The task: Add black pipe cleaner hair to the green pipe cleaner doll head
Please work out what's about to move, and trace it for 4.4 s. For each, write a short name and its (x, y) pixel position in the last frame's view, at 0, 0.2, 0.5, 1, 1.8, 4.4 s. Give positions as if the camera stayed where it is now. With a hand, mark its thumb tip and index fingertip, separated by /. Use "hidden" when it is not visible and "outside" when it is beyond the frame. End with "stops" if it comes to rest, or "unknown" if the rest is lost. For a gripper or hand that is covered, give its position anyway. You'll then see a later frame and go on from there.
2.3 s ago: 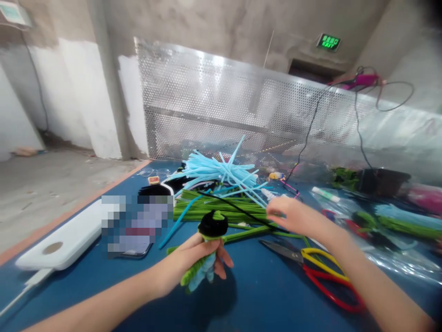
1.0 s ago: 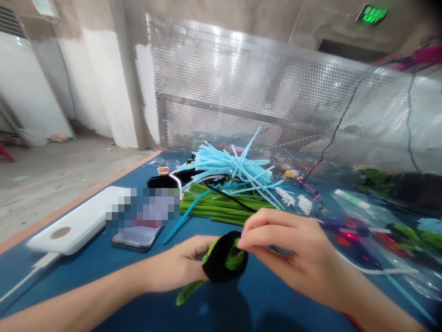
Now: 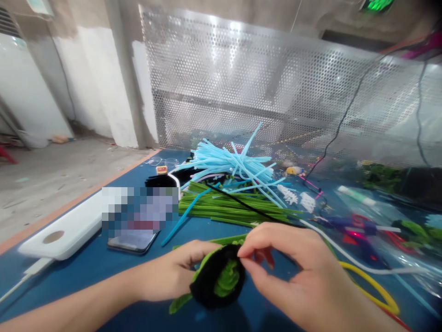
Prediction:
green pipe cleaner doll with black hair: (215, 277) (215, 277) (216, 275) (217, 275) (217, 269) (224, 248)
blue hot glue gun: (352, 231) (352, 231) (352, 231) (352, 231) (352, 231) (400, 220)
left hand: (220, 283)/(232, 282) (222, 284)/(233, 283) (223, 279)/(234, 277) (215, 285)/(233, 276) (221, 282)/(232, 273) (230, 263)/(227, 270)
right hand: (248, 262)/(241, 268) (247, 265)/(237, 270) (249, 271)/(239, 287) (245, 274)/(228, 299) (256, 275)/(232, 285) (346, 221)/(348, 228)

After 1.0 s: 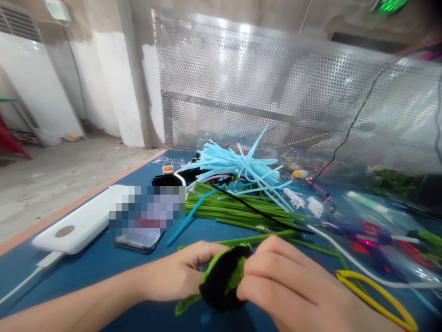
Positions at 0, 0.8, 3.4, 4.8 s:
green pipe cleaner doll with black hair: (224, 278) (223, 271) (230, 249) (223, 248)
blue hot glue gun: (367, 239) (367, 239) (419, 229) (354, 254)
left hand: (222, 288)/(240, 280) (228, 284)/(239, 276) (238, 266)/(234, 273) (231, 255)/(225, 267)
right hand: (256, 278)/(238, 303) (268, 280)/(242, 288) (360, 228)/(361, 235) (317, 254)/(309, 255)

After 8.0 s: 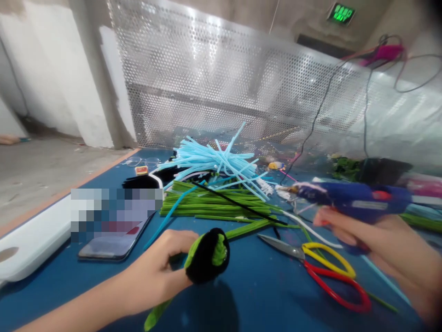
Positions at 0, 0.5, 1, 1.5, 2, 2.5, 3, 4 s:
green pipe cleaner doll with black hair: (205, 259) (205, 249) (205, 254) (207, 257) (205, 255) stops
blue hot glue gun: (358, 201) (336, 214) (318, 212) stops
short black pipe cleaner piece: hidden hidden hidden hidden (230, 251) (225, 235) (225, 240) (224, 239)
left hand: (209, 262)/(190, 277) (209, 255)/(209, 265) (212, 256)/(198, 271) (211, 262)/(193, 272) (209, 261)/(197, 272) (208, 261)/(189, 270) (209, 263)/(192, 271) (208, 263)/(193, 273)
right hand: (319, 211)/(335, 234) (319, 217)/(321, 218) (314, 218)/(328, 231) (279, 225)/(278, 233) (238, 250)/(232, 253) (247, 240)/(229, 240) (258, 257)/(228, 252) (260, 254)/(229, 248)

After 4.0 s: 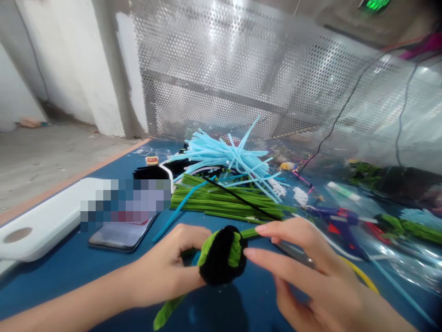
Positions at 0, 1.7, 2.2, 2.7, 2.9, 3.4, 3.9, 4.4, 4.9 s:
green pipe cleaner doll with black hair: (220, 257) (222, 294) (224, 291) (222, 287) (222, 287) (219, 267) (222, 256) (222, 265) (223, 262)
left hand: (223, 267)/(206, 276) (239, 286)/(248, 288) (238, 283)/(249, 285) (235, 280)/(236, 291) (233, 280)/(224, 295) (225, 289)/(231, 224) (228, 272)/(228, 230) (221, 292)/(228, 227) (222, 293)/(236, 288)

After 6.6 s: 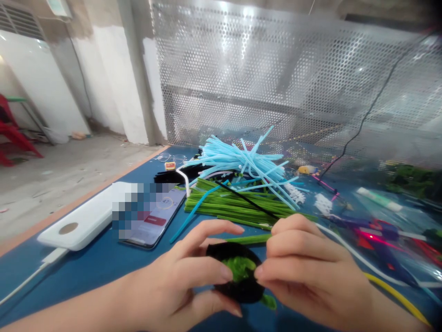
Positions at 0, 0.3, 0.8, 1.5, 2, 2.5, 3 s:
left hand: (234, 306)/(234, 289) (235, 313)/(236, 261) (235, 308)/(228, 264) (224, 282)/(234, 241) (224, 279)/(233, 241) (230, 303)/(231, 274) (229, 292)/(226, 243)
right hand: (264, 276)/(260, 278) (262, 271)/(258, 275) (266, 268)/(255, 275) (265, 275)/(255, 283) (271, 269)/(255, 283) (268, 275)/(257, 282) (262, 304)/(252, 242)

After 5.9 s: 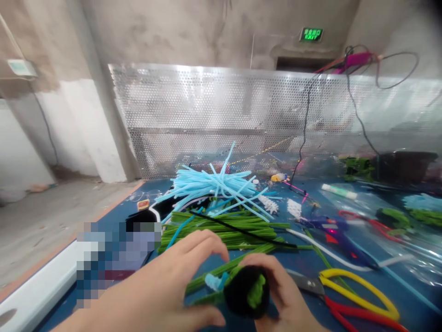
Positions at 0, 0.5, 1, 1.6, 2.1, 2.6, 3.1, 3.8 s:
green pipe cleaner doll with black hair: (243, 290) (226, 276) (204, 286) stops
long black pipe cleaner: (242, 231) (242, 231) (229, 226) (228, 219) (217, 231) (217, 234) (219, 244) (218, 249)
right hand: (250, 305)/(248, 268) (243, 280)/(241, 249) (246, 236)/(249, 234) (245, 224)/(243, 229) (233, 235)/(224, 232) (233, 235)/(226, 236) (233, 250)/(226, 254) (231, 246)/(224, 248)

